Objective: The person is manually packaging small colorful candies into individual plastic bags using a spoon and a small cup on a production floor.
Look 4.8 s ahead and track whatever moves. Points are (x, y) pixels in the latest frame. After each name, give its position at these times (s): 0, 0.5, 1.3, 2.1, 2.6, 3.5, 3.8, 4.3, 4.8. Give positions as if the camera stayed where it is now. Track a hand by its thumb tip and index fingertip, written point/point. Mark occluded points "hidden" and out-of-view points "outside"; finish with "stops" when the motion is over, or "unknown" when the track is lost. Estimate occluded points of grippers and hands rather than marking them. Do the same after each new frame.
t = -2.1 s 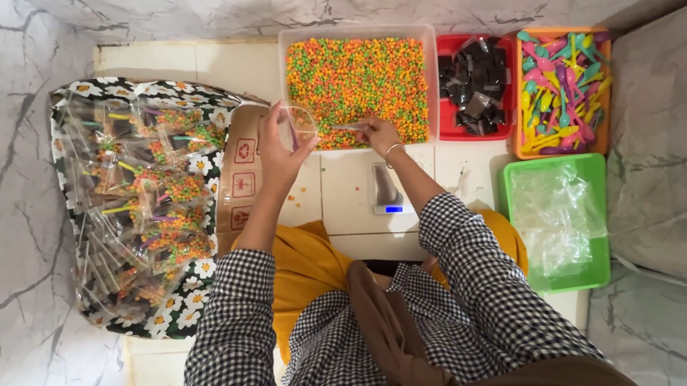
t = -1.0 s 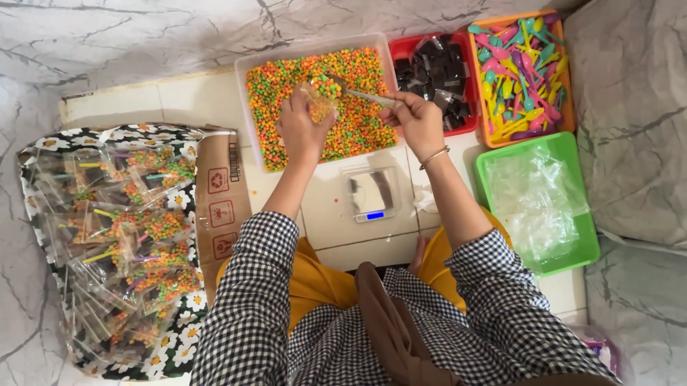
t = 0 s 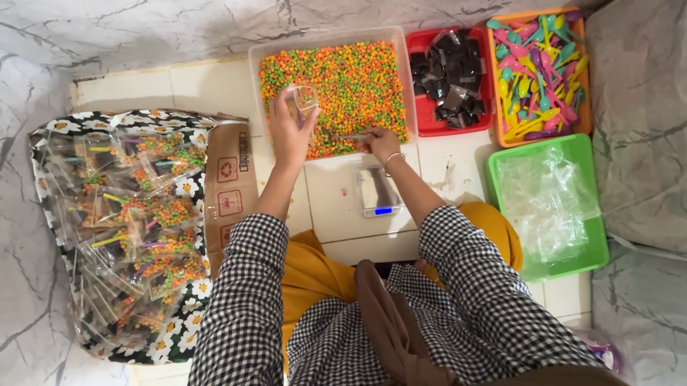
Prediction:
clear plastic candy bag: (304, 103) (320, 103) (329, 93) (328, 103) (337, 98) (322, 98) (325, 98) (337, 88) (314, 94)
metal spoon: (349, 137) (379, 86) (386, 90) (386, 94) (377, 87) (368, 132) (386, 88) (376, 81) (376, 117)
left hand: (320, 108)/(289, 88) (338, 111)/(304, 85) (346, 101)/(305, 75) (345, 112)/(310, 84) (354, 105)/(317, 79) (340, 102)/(300, 77) (344, 105)/(305, 77) (355, 98)/(312, 72) (325, 91)/(301, 78)
right hand: (368, 137)/(359, 133) (419, 94)/(409, 88) (414, 102)/(409, 94) (427, 101)/(418, 95) (419, 98)/(410, 87) (388, 130)/(379, 127) (429, 96)/(419, 89) (418, 93)/(407, 83) (393, 121)/(388, 120)

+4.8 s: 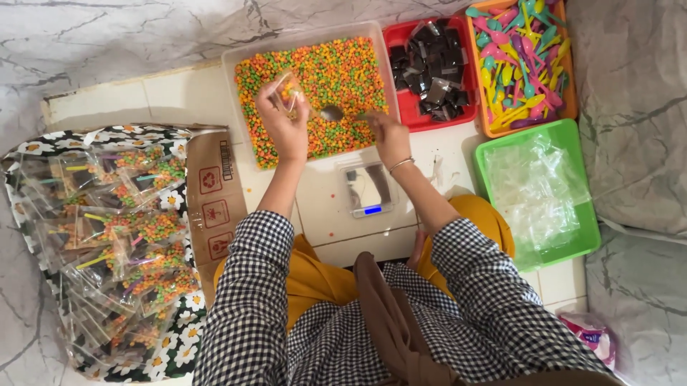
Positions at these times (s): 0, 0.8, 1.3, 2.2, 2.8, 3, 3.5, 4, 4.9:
clear plastic candy bag: (288, 96) (325, 106) (336, 112) (358, 187) (347, 188) (326, 171) (281, 143) (250, 137) (281, 125)
metal spoon: (353, 116) hidden hidden hidden hidden (352, 151) (337, 131) (342, 136) (351, 122)
left hand: (300, 93)/(274, 81) (316, 84)/(296, 90) (327, 102)/(311, 111) (362, 179)/(347, 168) (370, 205)/(294, 169) (368, 179)/(286, 166) (316, 141)/(264, 131) (286, 134)/(231, 123) (303, 138)/(258, 105)
right hand: (371, 119)/(366, 119) (335, 137)/(335, 119) (342, 145)/(348, 130) (383, 176)/(379, 171) (371, 179)/(366, 176) (355, 174)/(352, 169) (356, 140)/(352, 134) (360, 138)/(364, 132) (381, 118)/(377, 115)

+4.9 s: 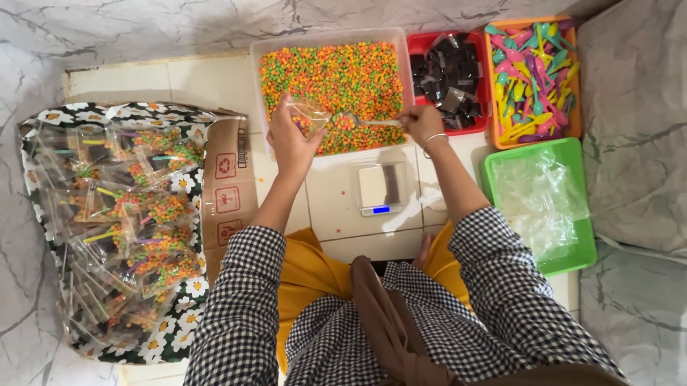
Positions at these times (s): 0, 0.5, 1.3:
clear plastic candy bag: (307, 118) (325, 104) (311, 103)
metal spoon: (371, 122) (377, 88) (376, 119)
left hand: (326, 133)/(287, 96) (347, 119)/(306, 80) (344, 103)/(281, 74)
right hand: (401, 121)/(398, 118) (418, 88)/(414, 83) (391, 129)/(407, 97)

